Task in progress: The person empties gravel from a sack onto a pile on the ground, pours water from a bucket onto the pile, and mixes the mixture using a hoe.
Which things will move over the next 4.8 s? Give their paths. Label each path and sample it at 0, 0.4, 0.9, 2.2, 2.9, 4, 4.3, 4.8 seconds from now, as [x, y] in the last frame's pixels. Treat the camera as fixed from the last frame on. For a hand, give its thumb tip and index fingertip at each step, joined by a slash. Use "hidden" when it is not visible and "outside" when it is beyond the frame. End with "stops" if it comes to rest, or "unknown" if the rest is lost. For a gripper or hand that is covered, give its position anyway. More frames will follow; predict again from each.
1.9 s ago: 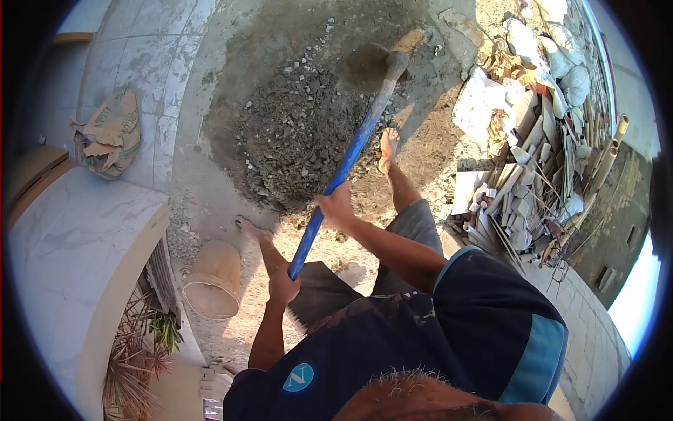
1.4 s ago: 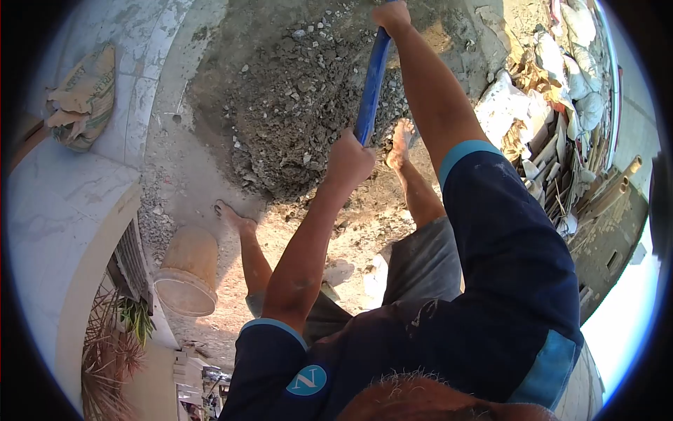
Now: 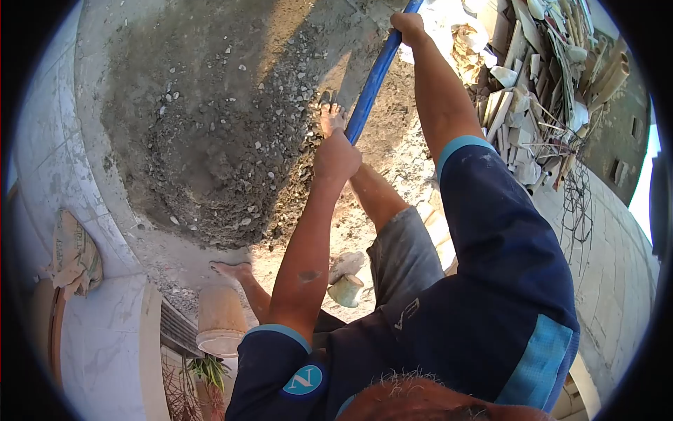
blue-handled hoe: [403, 23] [345, 77] [265, 262] [262, 237] [219, 226] [214, 311] stops
left hand: [349, 147]/[343, 141] [294, 248]/[285, 237] [267, 385]/[262, 381] [262, 361]/[254, 353] [246, 347]/[239, 339] [212, 374]/[204, 366] [217, 365]/[207, 356] [222, 365]/[206, 356]
right hand: [394, 19]/[396, 22] [333, 66]/[336, 69] [254, 302]/[267, 284] [239, 292]/[252, 276] [218, 219]/[233, 205] [203, 357]/[207, 353] [206, 353]/[210, 352] [206, 359]/[213, 360]

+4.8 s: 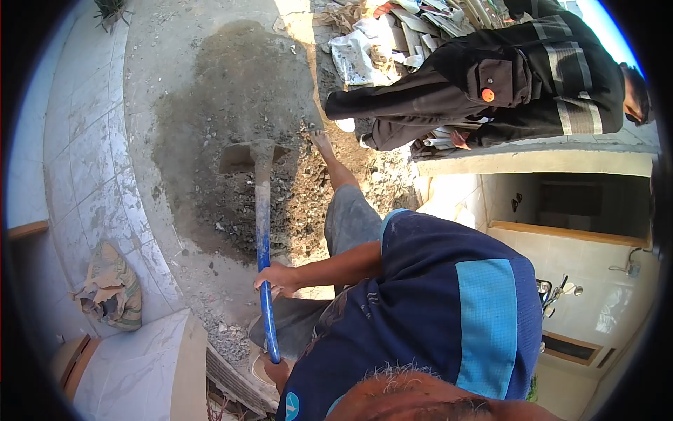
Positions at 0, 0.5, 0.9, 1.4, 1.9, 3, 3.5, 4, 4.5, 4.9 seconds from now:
blue-handled hoe: [263, 246] [269, 243] [274, 243] [273, 239] [271, 238] [271, 245] [276, 248] [331, 217] [357, 101] [357, 73]
left hand: [279, 359]/[259, 351] [282, 358]/[263, 350] [285, 356]/[266, 348] [283, 357]/[264, 348] [280, 355]/[266, 350] [278, 357]/[259, 347] [283, 352]/[259, 344] [315, 354]/[281, 347] [354, 190]/[331, 179] [384, 136]/[375, 134]
right hand: [256, 282]/[264, 281] [263, 279]/[268, 279] [268, 275]/[273, 276] [266, 272]/[271, 273] [264, 270]/[269, 271] [264, 274]/[268, 273] [266, 273]/[268, 272] [318, 240]/[322, 240] [349, 102]/[352, 104] [351, 76]/[352, 80]

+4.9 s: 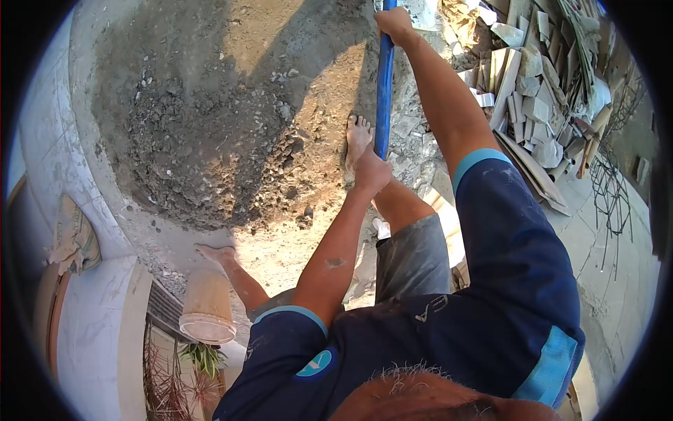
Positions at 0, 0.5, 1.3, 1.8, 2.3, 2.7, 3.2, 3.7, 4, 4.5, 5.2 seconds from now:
blue-handled hoe: [389, 16] [334, 86] [223, 272] [384, 102] [201, 256] [150, 353] [176, 325] [209, 313] [203, 320] [224, 317] [237, 313]
left hand: [386, 160]/[376, 144] [283, 249]/[281, 232] [214, 360]/[206, 350] [314, 239]/[302, 225] [178, 334]/[177, 323] [184, 389]/[177, 378] [232, 373]/[230, 365] [250, 359]/[246, 348] [258, 354]/[248, 342] [279, 325]/[269, 314] [281, 323]/[270, 312]
right hand: [377, 17]/[378, 25] [337, 75]/[341, 82] [208, 278]/[221, 262] [378, 88]/[377, 94] [250, 176]/[257, 174] [170, 301]/[176, 300] [192, 270]/[195, 267] [220, 280]/[226, 277] [209, 275]/[213, 274] [221, 309]/[225, 302] [237, 309]/[242, 302]

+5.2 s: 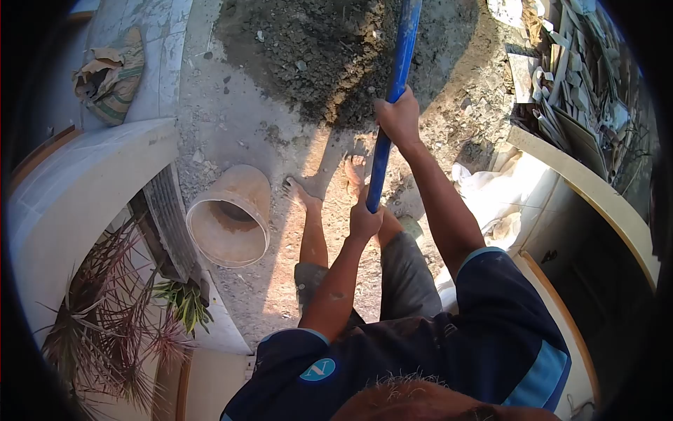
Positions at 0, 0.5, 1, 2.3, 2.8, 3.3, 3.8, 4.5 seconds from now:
blue-handled hoe: [399, 79] [361, 97] [373, 135] [375, 91] [375, 91] [375, 91] [375, 91] [369, 92]
white plastic bucket: [231, 217] [231, 217] [232, 221] [247, 122] [260, 87] [256, 83] [252, 88] [215, 159]
left hand: [378, 204]/[367, 185] [379, 233]/[374, 226] [248, 249]/[236, 263] [222, 172]/[222, 173] [263, 68]/[252, 84] [280, 47]/[258, 66] [286, 43]/[264, 69] [200, 211]/[200, 212]
right hand: [379, 99]/[387, 96] [356, 120]/[362, 121] [364, 141]/[378, 139] [292, 111]/[315, 90] [323, 82]/[317, 88] [318, 79]/[309, 84] [316, 81]/[309, 90] [355, 86]/[368, 79]

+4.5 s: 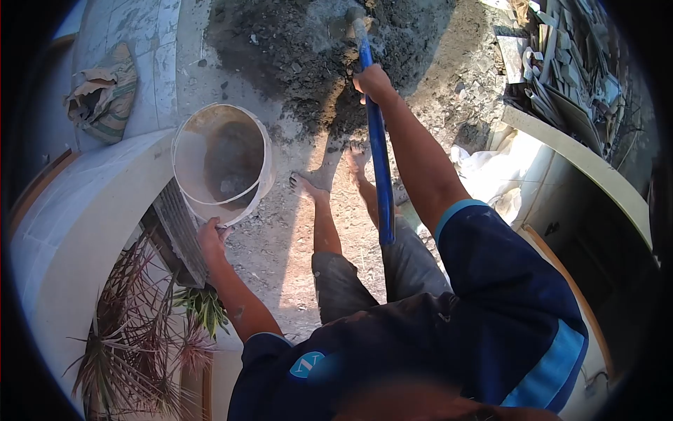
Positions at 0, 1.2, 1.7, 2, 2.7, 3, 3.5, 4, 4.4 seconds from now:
blue-handled hoe: [371, 89] [359, 101] [396, 19] [376, 41] [337, 50] [380, 63] [361, 72] outside [352, 24]
white plastic bucket: [224, 165] [241, 231] stops
left hand: [217, 217]/[217, 218] [381, 231]/[358, 216] [401, 166]/[383, 153] [419, 164]/[400, 158] [417, 165]/[409, 160] [410, 197]/[396, 181] [403, 202]/[384, 191] [382, 100]/[369, 90] [391, 171]/[375, 156]
right hand: [356, 83]/[367, 75] [346, 97]/[355, 93] [384, 18]/[389, 16] [358, 33]/[361, 34] [320, 42]/[325, 43] [363, 53]/[368, 52] [349, 64]/[351, 65] outside [343, 27]/[351, 24]

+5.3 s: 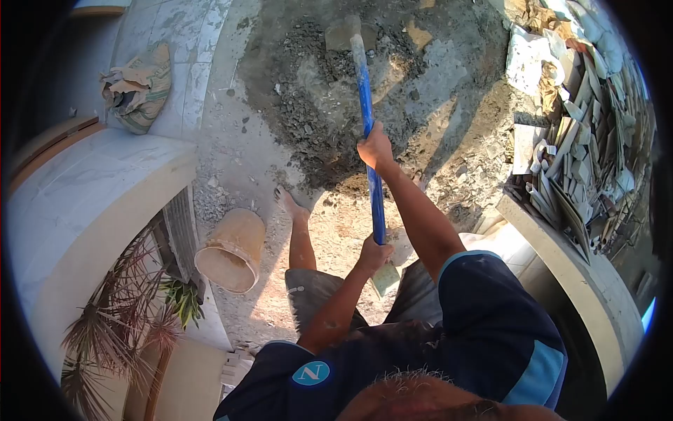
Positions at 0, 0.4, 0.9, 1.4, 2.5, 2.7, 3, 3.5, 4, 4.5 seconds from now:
blue-handled hoe: [369, 124] [395, 83] [391, 122] [331, 61] [361, 52] [371, 85] [382, 150] [437, 63] [381, 144] [373, 187]
left hand: [393, 246]/[390, 235] [382, 199]/[375, 182] [392, 240]/[388, 232] [369, 161]/[363, 155] [389, 150]/[384, 144] [402, 198]/[398, 190] [385, 286]/[382, 278] [411, 153]/[404, 139] [340, 264]/[337, 249] [315, 310]/[313, 291]
right hand: [365, 141]/[374, 132] [380, 102]/[392, 95] [383, 137]/[395, 130] [327, 73]/[337, 62] [356, 56]/[361, 51] [365, 98]/[377, 90] [375, 185]/[386, 177] [428, 64]/[432, 69] [369, 151]/[381, 150] [342, 210]/[356, 205]

